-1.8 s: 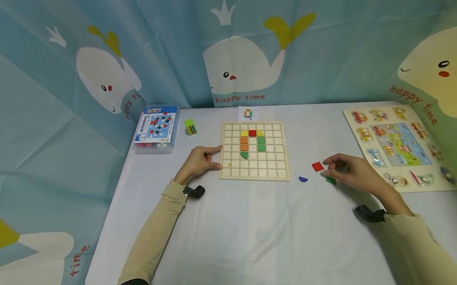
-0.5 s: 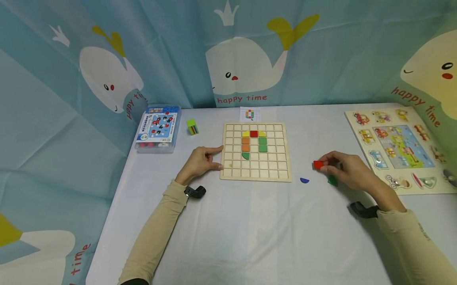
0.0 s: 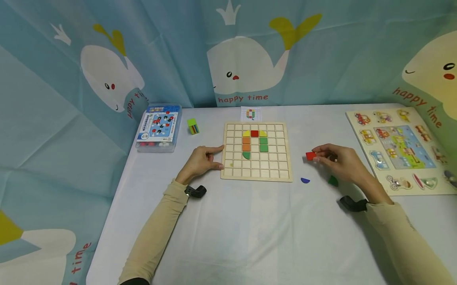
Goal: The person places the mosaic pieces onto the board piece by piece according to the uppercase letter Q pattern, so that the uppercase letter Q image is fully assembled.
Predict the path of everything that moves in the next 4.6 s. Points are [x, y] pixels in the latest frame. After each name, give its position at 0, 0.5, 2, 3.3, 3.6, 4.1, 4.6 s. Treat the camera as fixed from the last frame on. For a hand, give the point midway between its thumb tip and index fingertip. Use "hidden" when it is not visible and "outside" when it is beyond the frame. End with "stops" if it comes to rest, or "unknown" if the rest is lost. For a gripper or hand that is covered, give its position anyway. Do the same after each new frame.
red square mosaic piece: [311, 156] [292, 151] [258, 152] [255, 156] stops
right hand: [323, 157] [304, 151] [270, 153] [265, 157] [264, 157] [271, 156] [303, 158]

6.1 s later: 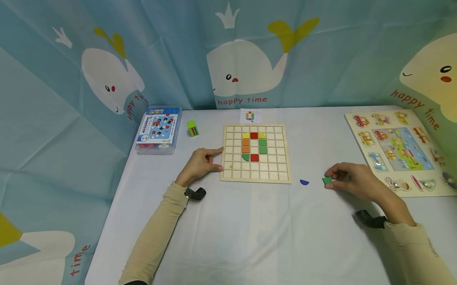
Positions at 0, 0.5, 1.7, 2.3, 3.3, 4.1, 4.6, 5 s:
green quarter-circle mosaic piece: [327, 181] [325, 181] [319, 179] [317, 168] [290, 154] [274, 152] [268, 153] [265, 157]
right hand: [337, 183] [334, 182] [327, 181] [324, 169] [299, 153] [282, 152] [277, 153] [274, 156]

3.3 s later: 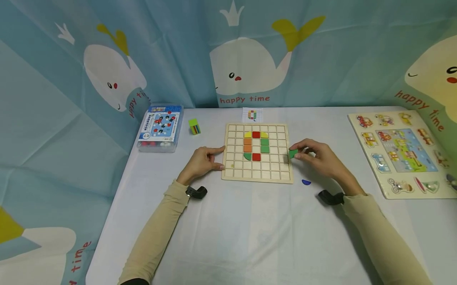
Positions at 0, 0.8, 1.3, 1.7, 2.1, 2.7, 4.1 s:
green quarter-circle mosaic piece: [293, 154] [276, 151] [270, 153] [268, 156] stops
right hand: [301, 153] [284, 152] [279, 153] [276, 156] [275, 157] [275, 157] [315, 174]

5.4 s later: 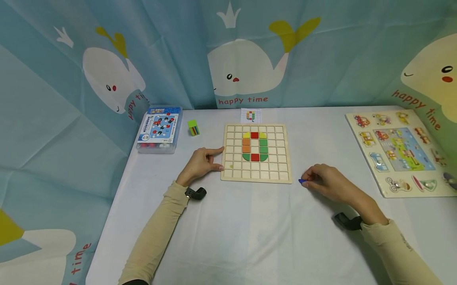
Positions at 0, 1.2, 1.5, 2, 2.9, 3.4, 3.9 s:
blue semicircle mosaic piece: [303, 181] [288, 166] [277, 165] [268, 163] [264, 165] stops
right hand: [313, 184] [298, 169] [287, 168] [278, 166] [274, 168] [274, 165] unknown

